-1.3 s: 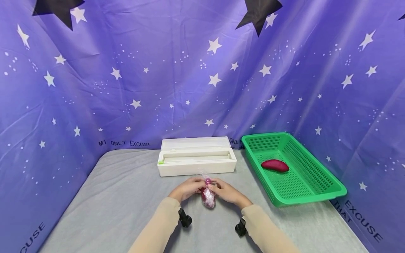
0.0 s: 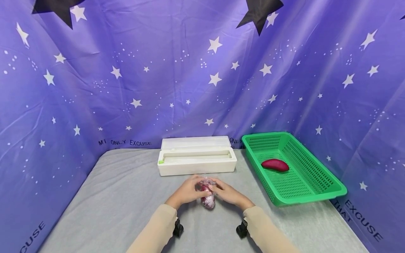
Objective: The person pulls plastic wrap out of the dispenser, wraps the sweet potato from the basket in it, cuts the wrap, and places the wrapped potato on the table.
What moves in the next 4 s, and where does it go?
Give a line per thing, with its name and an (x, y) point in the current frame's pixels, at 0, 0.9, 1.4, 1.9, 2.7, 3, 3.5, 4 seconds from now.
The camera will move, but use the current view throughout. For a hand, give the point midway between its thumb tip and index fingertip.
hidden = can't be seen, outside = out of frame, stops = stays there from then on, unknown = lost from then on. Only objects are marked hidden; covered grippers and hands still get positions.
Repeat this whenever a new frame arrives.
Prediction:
left hand: (212, 188) (211, 193) (212, 196) (210, 199) (210, 194) (210, 194) (208, 193) (206, 195)
right hand: (211, 184) (212, 195) (211, 197) (212, 198) (213, 200) (218, 195) (215, 184) (215, 189)

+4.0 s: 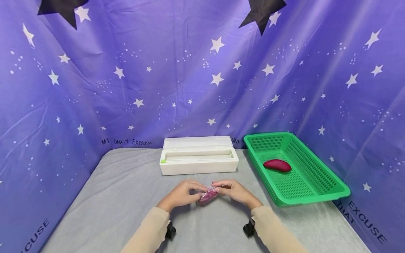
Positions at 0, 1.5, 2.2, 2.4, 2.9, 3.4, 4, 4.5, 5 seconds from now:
plastic-wrapped purple sweet potato: (208, 195) (207, 191) (200, 188) (197, 185) (185, 183) (173, 179) (162, 176) (146, 174) (138, 177)
left hand: (208, 194) (205, 188) (197, 184) (191, 181) (179, 181) (167, 178) (154, 175) (135, 172) (127, 175)
right hand: (217, 189) (216, 193) (208, 191) (204, 188) (193, 185) (190, 180) (177, 176) (161, 176) (152, 182)

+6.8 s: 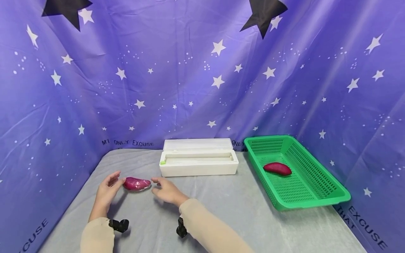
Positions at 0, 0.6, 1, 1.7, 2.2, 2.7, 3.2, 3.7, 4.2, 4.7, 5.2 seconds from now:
clear plastic wrap sheet: hidden hidden hidden hidden hidden (200, 162) (201, 160) (201, 157) (201, 153) (201, 149) (202, 147)
left hand: (123, 176) (145, 166) (162, 163) (173, 162) (176, 164) (176, 162) (175, 160) (175, 154) (174, 149) (173, 144) (172, 140)
right hand: (153, 186) (178, 169) (196, 163) (227, 159) (230, 160) (231, 160) (232, 157) (234, 152) (236, 148) (237, 142) (240, 138)

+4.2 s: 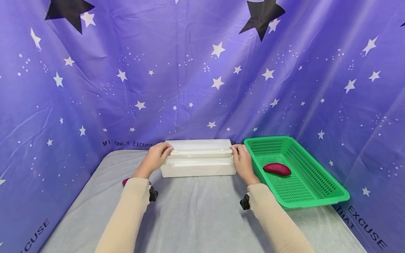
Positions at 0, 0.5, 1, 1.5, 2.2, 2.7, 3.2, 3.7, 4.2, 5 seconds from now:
clear plastic wrap sheet: (201, 154) (201, 149) (202, 147) (203, 143) (203, 139) (203, 137) (203, 138) (205, 144) (204, 159) (205, 176)
left hand: (175, 150) (173, 144) (173, 140) (172, 134) (169, 129) (167, 125) (166, 125) (168, 137) (171, 146) (178, 172)
right hand: (235, 148) (237, 142) (239, 139) (243, 132) (245, 126) (248, 122) (250, 124) (251, 136) (245, 148) (237, 172)

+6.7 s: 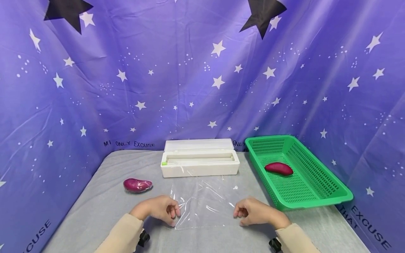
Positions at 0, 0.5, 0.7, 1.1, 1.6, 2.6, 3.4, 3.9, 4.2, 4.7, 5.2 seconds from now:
left hand: (177, 223) (178, 212) (180, 203) (184, 192) (191, 183) (207, 186) (220, 189) (227, 188) (229, 187) (231, 184) (233, 179)
right hand: (242, 223) (240, 216) (239, 207) (243, 191) (260, 170) (279, 157) (284, 165) (286, 170) (286, 171) (288, 170) (290, 166)

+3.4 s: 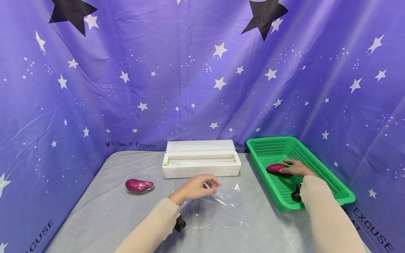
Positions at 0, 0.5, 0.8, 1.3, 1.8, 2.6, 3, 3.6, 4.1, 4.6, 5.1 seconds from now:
bare purple sweet potato: (278, 169) (278, 170) (278, 171) (279, 168) (281, 164) (270, 159) (260, 160) (243, 168) (237, 168) (229, 174) (221, 183)
left hand: (222, 190) (228, 189) (231, 188) (233, 185) (235, 180) (237, 169) (239, 167) (240, 167) (235, 166) (226, 173) (218, 184)
right hand: (286, 166) (287, 171) (288, 172) (289, 171) (292, 167) (281, 162) (270, 162) (253, 170) (247, 171) (240, 177) (231, 186)

